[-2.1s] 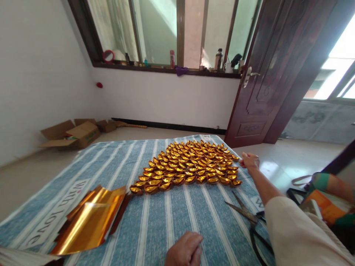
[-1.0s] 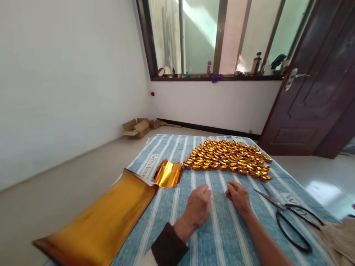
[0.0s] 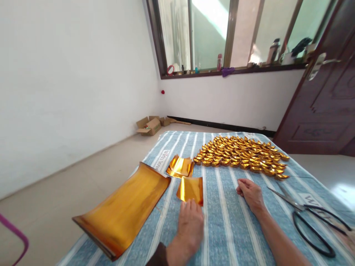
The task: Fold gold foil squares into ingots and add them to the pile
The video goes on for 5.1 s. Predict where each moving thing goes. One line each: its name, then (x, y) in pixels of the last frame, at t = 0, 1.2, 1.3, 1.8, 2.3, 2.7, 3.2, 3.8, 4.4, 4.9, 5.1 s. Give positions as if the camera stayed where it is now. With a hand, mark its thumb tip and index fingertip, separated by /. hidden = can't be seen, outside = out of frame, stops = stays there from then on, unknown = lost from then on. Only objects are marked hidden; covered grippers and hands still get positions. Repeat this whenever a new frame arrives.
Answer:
gold foil square: (190, 190) (219, 192) (220, 190) (221, 184) (221, 196) (220, 193) (220, 191) stops
left hand: (199, 215)/(200, 209) (207, 184)/(208, 188) (207, 184)/(207, 188) (209, 179)/(209, 180) (202, 200)/(209, 201) (209, 196)/(210, 201) (233, 221)/(236, 211) (232, 228)/(228, 197) (232, 227)/(228, 197) stops
right hand: (237, 180)/(236, 182) (233, 191)/(232, 186) (234, 191)/(233, 182) (236, 185)/(233, 184) (244, 200)/(236, 201) (235, 196)/(233, 198) (232, 193)/(231, 195) (232, 192)/(235, 192) (235, 193)/(236, 186) (235, 192)/(237, 192) (235, 192)/(237, 192)

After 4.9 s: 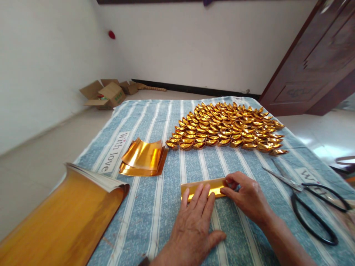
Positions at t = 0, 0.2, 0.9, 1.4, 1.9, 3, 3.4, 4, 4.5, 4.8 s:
gold foil square: (205, 189) (205, 189) (205, 190) (205, 190) (206, 189) (201, 192) stops
left hand: (223, 234)/(216, 194) (223, 233)/(216, 194) (222, 233)/(215, 195) (223, 230)/(217, 194) (224, 234)/(215, 194) (227, 238)/(216, 194) (218, 247)/(218, 203) (192, 229)/(195, 208) (183, 220)/(187, 210) (183, 210)/(188, 207)
right hand: (224, 187)/(227, 187) (224, 187)/(227, 187) (224, 187)/(226, 185) (221, 188)/(219, 195) (217, 192)/(217, 190) (215, 190)/(213, 194) (213, 194)/(214, 195) (214, 195)/(214, 195) (217, 195)/(214, 196) (214, 195)/(212, 199)

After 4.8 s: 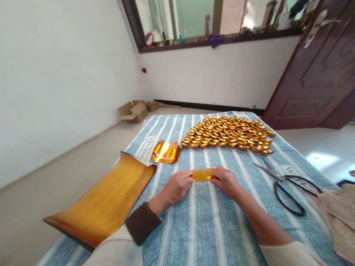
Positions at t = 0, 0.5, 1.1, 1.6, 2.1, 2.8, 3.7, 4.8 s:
gold foil square: (202, 175) (204, 173) (206, 172) (207, 172) (208, 172) (209, 171) stops
left hand: (190, 185)/(194, 184) (194, 181)/(196, 180) (198, 182)/(198, 181) (203, 184)/(202, 183) (198, 183)/(200, 183) (197, 179)/(197, 184) (205, 191)/(209, 182) (216, 204)/(209, 183)
right hand: (212, 178)/(211, 181) (213, 174)/(213, 179) (210, 176)/(211, 178) (205, 183)/(208, 184) (206, 182)/(206, 184) (209, 179)/(209, 183) stops

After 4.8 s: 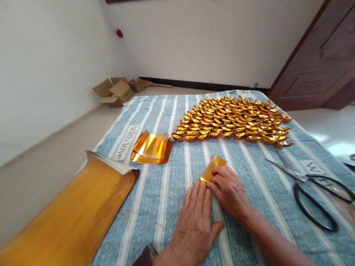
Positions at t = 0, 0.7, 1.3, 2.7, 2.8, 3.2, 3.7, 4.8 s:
left hand: (222, 220)/(212, 191) (222, 221)/(212, 192) (222, 221)/(212, 191) (224, 223)/(211, 191) (223, 223)/(211, 191) (223, 222)/(213, 191) (224, 221)/(212, 191) (215, 218)/(209, 186)
right hand: (209, 181)/(213, 188) (210, 181)/(212, 188) (210, 181)/(212, 188) (210, 181)/(212, 188) (210, 181)/(212, 188) (210, 180)/(212, 182) (213, 180)/(217, 179) (208, 181)/(211, 185)

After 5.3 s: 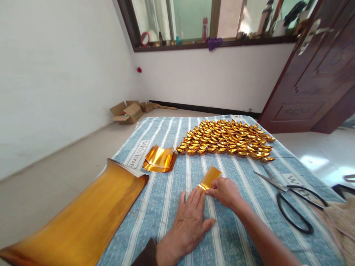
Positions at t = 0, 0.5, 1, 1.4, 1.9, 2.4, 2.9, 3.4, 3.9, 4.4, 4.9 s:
gold foil square: (209, 180) (208, 181) (207, 182) (207, 182) (208, 181) (208, 180) (209, 180) (205, 181) (203, 187) (202, 197) (201, 192)
left hand: (211, 220)/(206, 194) (203, 218)/(201, 195) (198, 216)/(194, 198) (199, 212)/(194, 200) (218, 232)/(208, 199) (215, 225)/(206, 197) (207, 212)/(203, 191) (201, 201)/(199, 186) (198, 189)/(197, 181) (202, 186)/(209, 183) (198, 185)/(201, 185)
right hand: (207, 190)/(213, 194) (207, 190)/(213, 194) (208, 190)/(214, 194) (207, 190)/(214, 194) (207, 189)/(214, 194) (209, 190)/(214, 194) (228, 168)/(227, 171) (215, 178)/(214, 178) (207, 187)/(214, 195) (208, 183)/(209, 189) (209, 184)/(208, 187)

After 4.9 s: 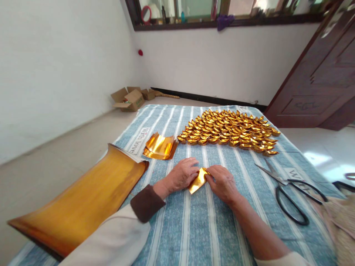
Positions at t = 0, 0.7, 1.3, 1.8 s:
left hand: (197, 174)/(199, 174) (193, 195)/(199, 187) (191, 192)/(195, 189) (193, 183)/(195, 186)
right hand: (207, 174)/(206, 176) (202, 188)/(204, 181) (201, 184)/(205, 184) (200, 185)/(203, 183)

